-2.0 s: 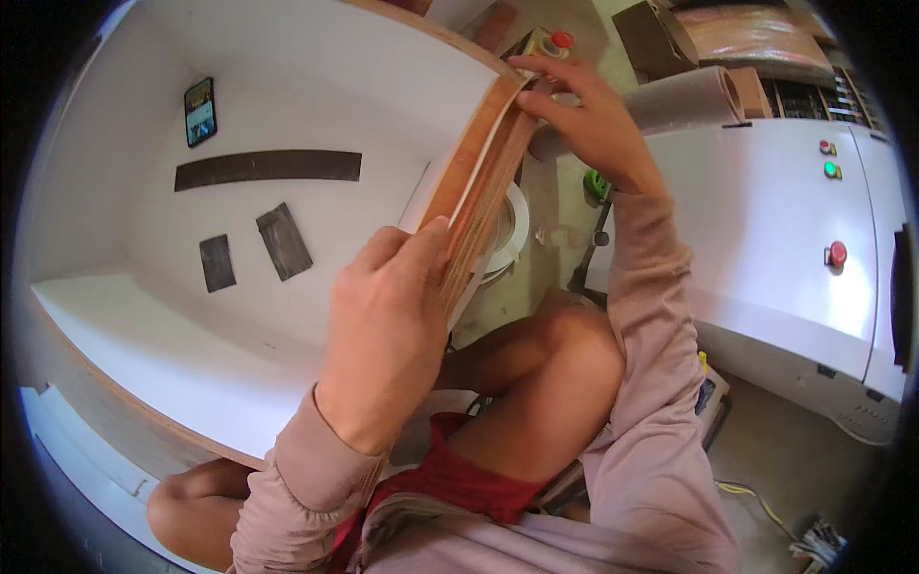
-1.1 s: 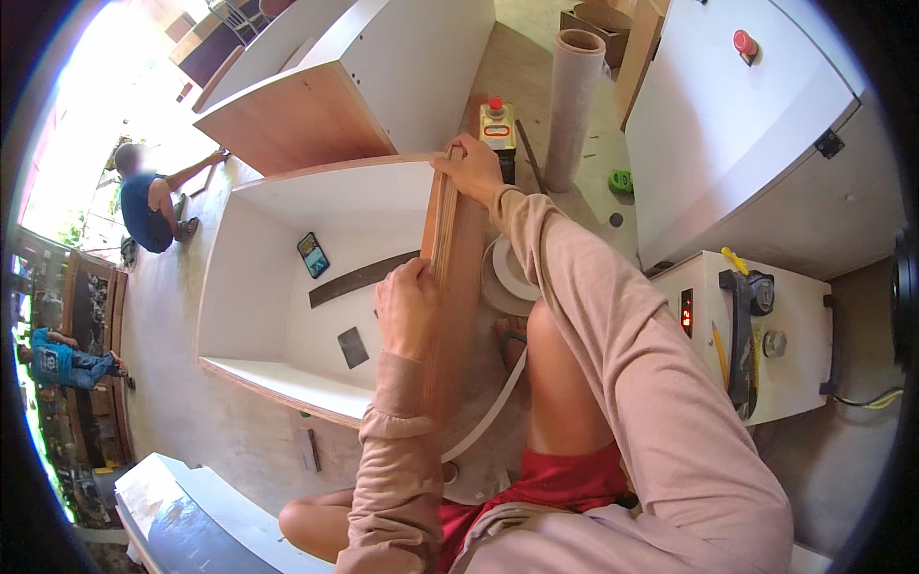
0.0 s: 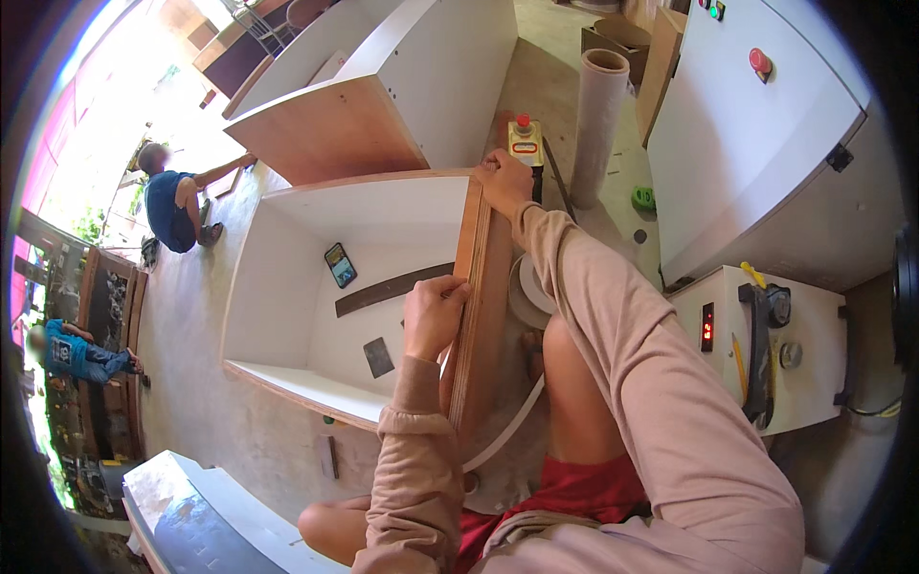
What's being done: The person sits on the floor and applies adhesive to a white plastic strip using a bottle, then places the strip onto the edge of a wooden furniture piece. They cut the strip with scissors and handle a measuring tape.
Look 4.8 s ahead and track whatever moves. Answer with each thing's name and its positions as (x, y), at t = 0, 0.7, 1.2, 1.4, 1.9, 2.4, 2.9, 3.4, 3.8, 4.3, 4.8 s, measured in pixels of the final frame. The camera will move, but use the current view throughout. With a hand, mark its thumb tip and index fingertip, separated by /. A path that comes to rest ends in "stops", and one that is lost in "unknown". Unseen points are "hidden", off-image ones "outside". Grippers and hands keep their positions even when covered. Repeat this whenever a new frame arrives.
white edge banding strip: (470, 265) (475, 299) (463, 311) (469, 306) (487, 310) (490, 323) (490, 330) (477, 353) (468, 342) (409, 299) (548, 279)
left hand: (466, 287)/(460, 281) (467, 355)/(458, 350) (428, 429)/(420, 415) (440, 434)/(433, 428) (457, 450)/(458, 449) (457, 456)/(457, 446) (459, 458)/(453, 453) (455, 457)/(450, 456) (441, 460)/(439, 456) (315, 471)/(314, 468) (357, 410)/(357, 396)
right hand: (478, 170)/(487, 163) (486, 157)/(496, 152) (488, 150)/(502, 143) (491, 147)/(503, 140) (492, 143)/(506, 137) (494, 140)/(505, 133) (495, 134)/(502, 123) (491, 136)/(498, 127) (500, 134)/(509, 131) (624, 292)/(626, 302) (617, 432)/(628, 426)

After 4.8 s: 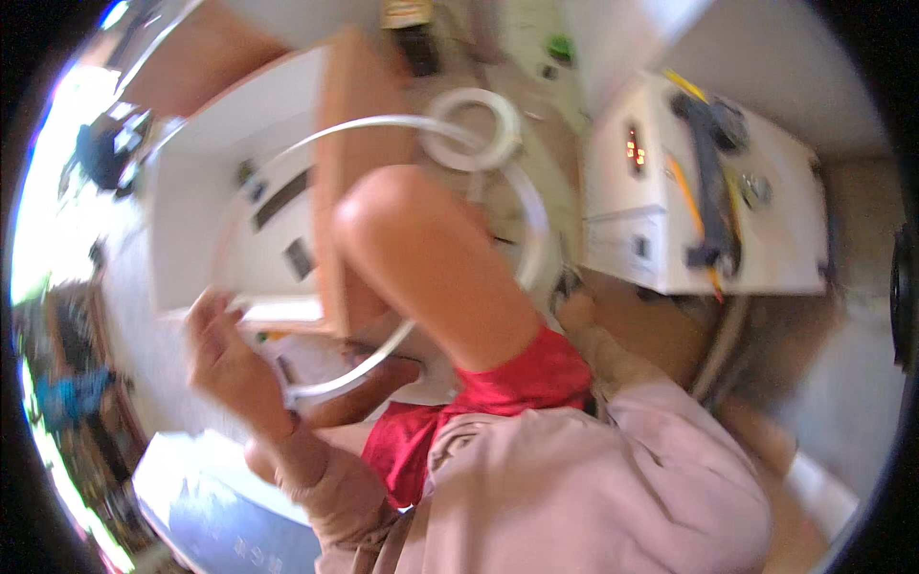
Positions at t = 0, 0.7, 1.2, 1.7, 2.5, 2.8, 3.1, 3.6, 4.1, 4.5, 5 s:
white edge banding strip: (395, 121) (600, 45) (776, 107) (765, 135) (745, 161) (797, 166) (803, 161) (726, 133) (640, 175) (575, 209) (575, 209)
black-handled scissors: (563, 284) (551, 298) (419, 280) (388, 271) (405, 264) (407, 262) (401, 264) (419, 269) (477, 274) (554, 288) hidden
left hand: (216, 305)/(219, 292) (312, 142)/(325, 146) (367, 162)/(364, 135) (382, 160)/(371, 129) (382, 166)/(368, 131) (384, 168)/(370, 135) (383, 167)/(373, 137) (389, 170)/(388, 143) (342, 186)/(338, 155) (269, 415)/(260, 407) (257, 336)/(247, 346)
right hand: (563, 300)/(575, 293) (552, 317)/(567, 298) (468, 299)/(484, 271) (452, 298)/(479, 273) (460, 294)/(495, 278) (459, 291)/(497, 278) (459, 287)/(489, 276) (467, 274)/(500, 262) (495, 247)/(528, 255) (555, 304)/(574, 311) (559, 314)/(568, 315)

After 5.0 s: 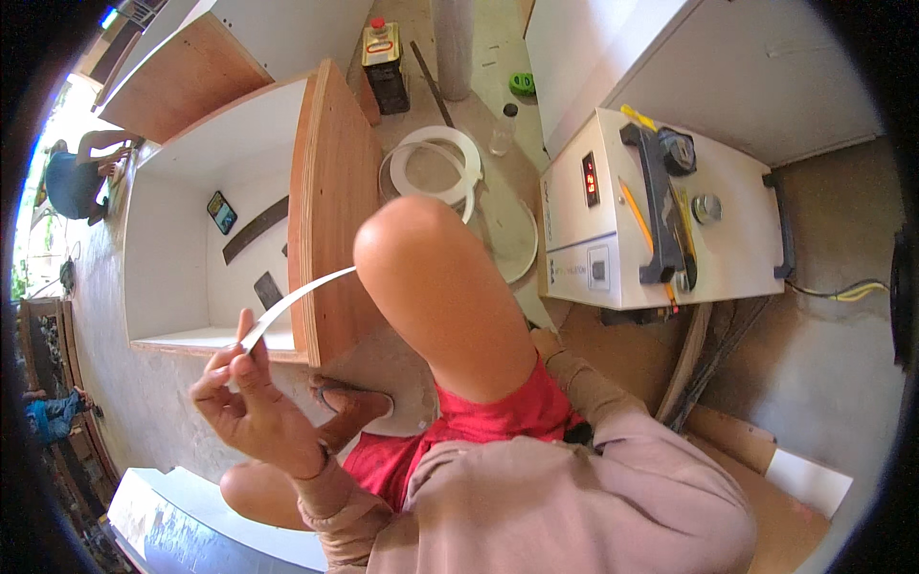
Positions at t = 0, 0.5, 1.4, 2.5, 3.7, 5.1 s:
roll of white edge banding: (435, 165) (435, 165) (435, 165) (435, 153) (426, 143) (289, 68)
left hand: (238, 360)/(229, 371) (380, 347)/(377, 336) (396, 331)/(368, 313) (413, 83)/(415, 81) (486, 169)/(479, 151) (54, 337)/(62, 242)
right hand: (523, 343)/(532, 343) (464, 190)/(489, 175) (490, 229)/(494, 215) (415, 215)/(414, 214) (413, 207)/(422, 194) unknown

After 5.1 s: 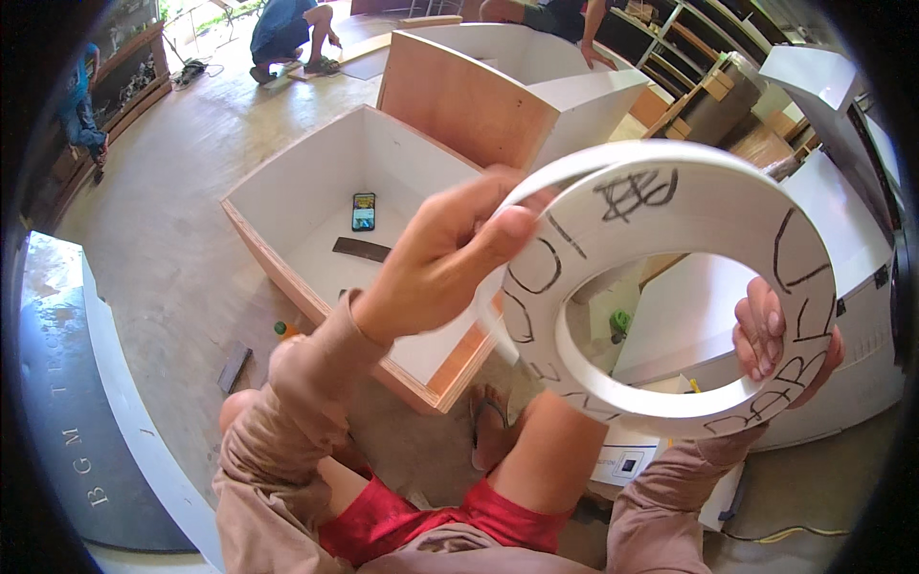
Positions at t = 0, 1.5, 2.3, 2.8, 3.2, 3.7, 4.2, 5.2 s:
roll of white edge banding: (668, 290) (331, 243) (313, 267) (321, 263) (318, 266) (327, 262) stops
long dark sandpaper strip: (368, 250) (368, 250) (368, 250) (368, 250) (368, 250) (412, 256) (432, 269) (414, 264)
left hand: (546, 217)/(549, 173) (354, 229)/(343, 221) (319, 299)/(330, 277) (328, 299)/(330, 271) (326, 301)/(329, 274) (388, 261)/(401, 242) (420, 269)/(427, 259) (405, 346)/(408, 325)
right hand: (848, 332)/(778, 322) (508, 239)/(522, 222) (521, 239)/(530, 230) (531, 255)/(542, 246) (528, 259)/(544, 250) (522, 260)/(538, 248) (525, 252)/(538, 242) (525, 410)/(526, 405)

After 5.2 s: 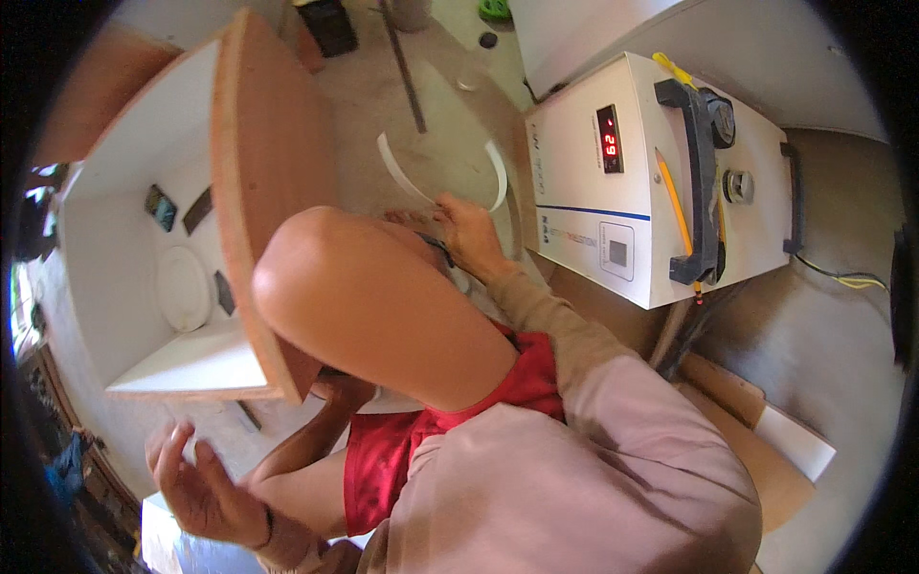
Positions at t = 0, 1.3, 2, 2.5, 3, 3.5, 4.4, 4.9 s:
white edge banding strip: (457, 211) (274, 444) (376, 274) (461, 352) (516, 356) (450, 319) (491, 382) (521, 357)
left hand: (194, 444)/(175, 431) (260, 558)/(271, 557) (345, 423)/(366, 433) (410, 437)/(428, 417) (433, 466)/(441, 459) (396, 453)/(397, 448) (480, 479)/(492, 478) (469, 478)/(474, 481)
right hand: (440, 216)/(437, 208) (470, 42)/(502, 24) (490, 389)/(503, 372) (543, 369)/(550, 349) (554, 457)/(554, 449) (508, 463)/(501, 461) (482, 487)/(462, 478) (463, 455)/(455, 452)

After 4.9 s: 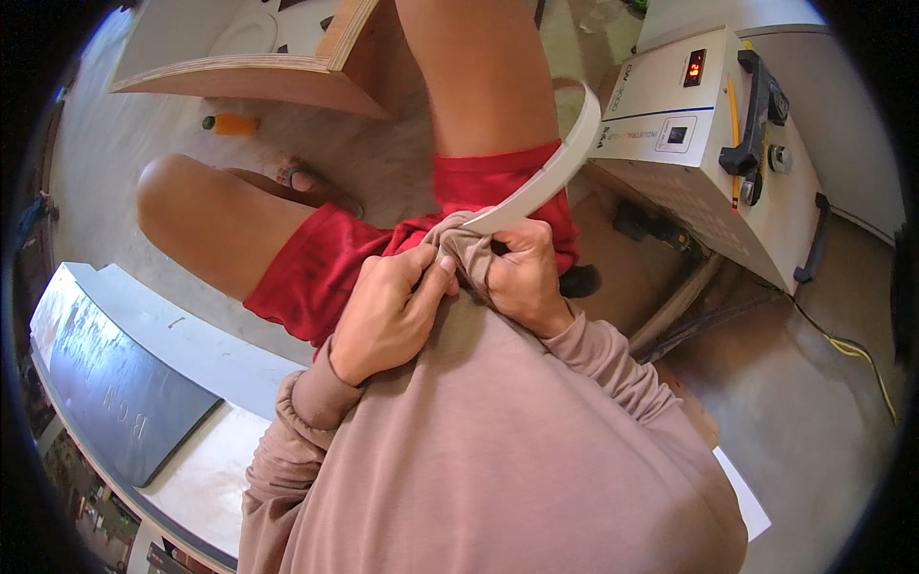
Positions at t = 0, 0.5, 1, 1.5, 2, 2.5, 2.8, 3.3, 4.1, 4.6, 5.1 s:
white edge banding strip: (586, 129) (563, 140) (421, 232) (310, 341) (128, 352) hidden hidden (285, 20) (389, 222) (462, 226) (437, 250)
left hand: (448, 262)/(443, 285) (410, 289)/(430, 333) (242, 415)/(261, 468) outside/(135, 561) unknown
right hand: (453, 237)/(444, 233) (450, 207)/(453, 199) (457, 182)/(463, 173) (476, 168)/(479, 166) (481, 200)/(465, 198) (485, 235)/(459, 214) unknown

